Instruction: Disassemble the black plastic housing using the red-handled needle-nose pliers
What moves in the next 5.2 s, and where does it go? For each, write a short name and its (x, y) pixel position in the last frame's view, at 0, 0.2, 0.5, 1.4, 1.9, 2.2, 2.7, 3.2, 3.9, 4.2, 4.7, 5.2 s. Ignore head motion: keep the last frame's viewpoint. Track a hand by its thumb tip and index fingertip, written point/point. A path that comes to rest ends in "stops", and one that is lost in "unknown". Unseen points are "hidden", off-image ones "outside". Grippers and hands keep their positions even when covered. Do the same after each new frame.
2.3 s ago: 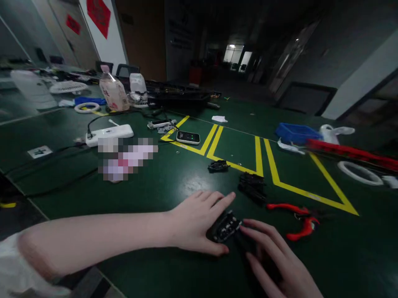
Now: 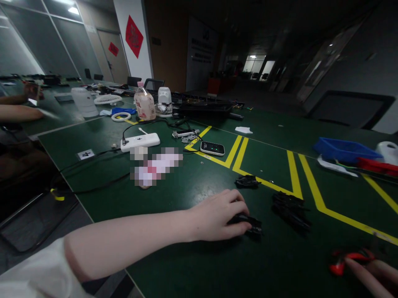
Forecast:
black plastic housing: (246, 224) (244, 223) (243, 224) (256, 259) (257, 271) (253, 263) (251, 262) (252, 265) (249, 272) (250, 275) (248, 282) (249, 283)
red-handled needle-nose pliers: hidden hidden (373, 269) (363, 271) outside outside outside outside outside outside outside outside
left hand: (252, 229)/(249, 217) (250, 235)/(250, 207) (245, 236)/(245, 218) (261, 278)/(277, 262) outside/(269, 269) outside/(275, 258) (267, 290)/(278, 255) outside/(279, 257) outside/(274, 267) outside/(274, 277) outside/(271, 288) outside/(270, 285)

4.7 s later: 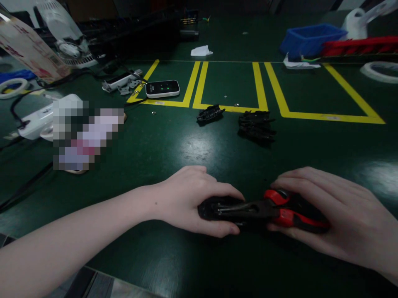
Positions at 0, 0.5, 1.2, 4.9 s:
black plastic housing: (221, 209) (222, 210) (218, 199) (221, 204)
red-handled needle-nose pliers: (274, 209) (275, 204) (278, 166) (284, 168)
left hand: (240, 235)/(243, 204) (241, 242)/(242, 201) (224, 228)/(233, 178) unknown
right hand: (274, 222)/(271, 189) (275, 211)/(270, 180) (275, 179)/(276, 154) unknown

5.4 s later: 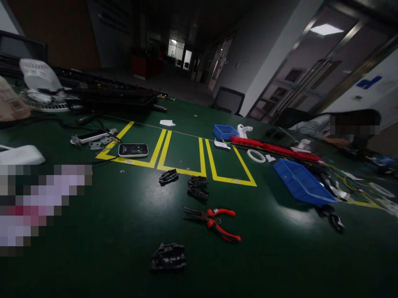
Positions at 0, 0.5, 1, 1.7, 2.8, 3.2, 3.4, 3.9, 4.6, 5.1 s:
black plastic housing: (169, 257) (169, 257) (169, 257) (166, 246) (160, 247) stops
red-handled needle-nose pliers: (210, 219) (210, 219) (207, 215) (203, 220) (193, 245) stops

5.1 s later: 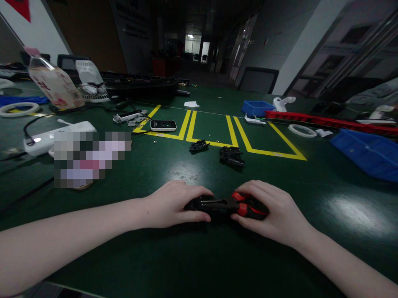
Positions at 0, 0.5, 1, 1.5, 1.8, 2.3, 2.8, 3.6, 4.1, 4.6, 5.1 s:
black plastic housing: (201, 204) (201, 205) (201, 204) (200, 205) (200, 204) (200, 204) (200, 204) (201, 205) (200, 207) (197, 206) (198, 213)
red-handled needle-nose pliers: (236, 205) (237, 205) (236, 205) (237, 206) (235, 207) (235, 206) (235, 206) (236, 208) (240, 208) (243, 205) (245, 208)
left hand: (211, 220)/(213, 199) (212, 221)/(214, 199) (213, 221)/(214, 200) (212, 221)/(214, 200) (213, 222)/(214, 200) (212, 221)/(214, 200) (212, 220)/(213, 200) (212, 221)/(212, 200) (208, 224)/(212, 187) (201, 214)/(209, 197) (197, 234)/(208, 197)
right hand: (233, 211)/(234, 195) (235, 211)/(235, 196) (235, 210)/(234, 194) (236, 212)/(235, 196) (234, 213)/(234, 196) (232, 212)/(234, 197) (234, 210)/(234, 197) (234, 213)/(236, 200) (239, 215)/(238, 200) (242, 211)/(243, 197) (240, 214)/(243, 203)

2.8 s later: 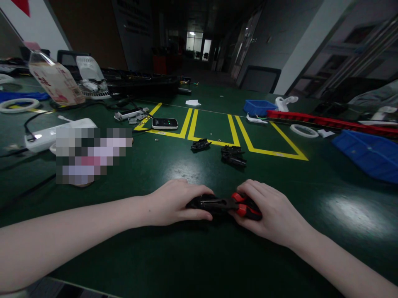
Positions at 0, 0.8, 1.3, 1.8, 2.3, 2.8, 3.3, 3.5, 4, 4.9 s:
black plastic housing: (201, 203) (202, 204) (201, 205) (198, 205) (199, 212) (202, 214) (196, 219) stops
red-handled needle-nose pliers: (236, 205) (237, 207) (241, 207) (244, 205) (247, 207) (246, 211) (249, 218) (246, 221) stops
left hand: (214, 219)/(214, 199) (214, 220)/(213, 199) (210, 222)/(213, 186) (202, 213)/(210, 196) (198, 232)/(209, 196) (202, 245)/(226, 192) (205, 252)/(214, 202) (205, 250)/(212, 203) (203, 254)/(212, 203) (203, 256)/(212, 204)
right hand: (235, 209)/(236, 196) (235, 213)/(238, 200) (240, 214)/(240, 199) (243, 210)/(244, 197) (241, 213)/(244, 202) (238, 220)/(243, 207) (240, 234)/(243, 210) (240, 236)/(243, 213) stops

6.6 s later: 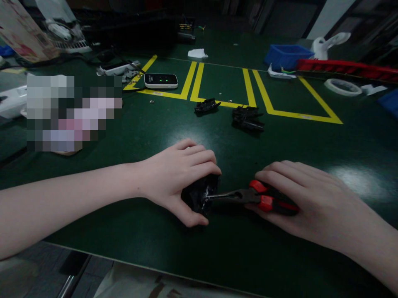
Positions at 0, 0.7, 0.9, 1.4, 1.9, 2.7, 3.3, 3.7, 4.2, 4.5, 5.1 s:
black plastic housing: (200, 195) (201, 193) (200, 193) (200, 193) (200, 192) (200, 195) (198, 186) (201, 187) (213, 184) (213, 183) (203, 190)
red-handled needle-nose pliers: (257, 196) (261, 195) (259, 195) (259, 196) (264, 198) (258, 202) (263, 197) (263, 190) (290, 186) (269, 176) (256, 189)
left hand: (206, 228)/(218, 177) (207, 223)/(223, 175) (205, 223)/(224, 175) (207, 222)/(223, 175) (206, 228)/(218, 178) (213, 239)/(219, 179) (204, 223)/(219, 178) (201, 223)/(228, 177) (207, 190)/(230, 169) (211, 195)/(232, 165) (212, 211)/(204, 184)
right hand: (257, 202)/(253, 185) (257, 204)/(258, 181) (255, 204)/(257, 182) (259, 200)/(259, 183) (264, 195)/(260, 181) (265, 199)/(257, 187) (280, 193)/(261, 182) (272, 185)/(262, 172) (276, 179)/(280, 156) (259, 178)/(264, 155) (247, 205)/(251, 171)

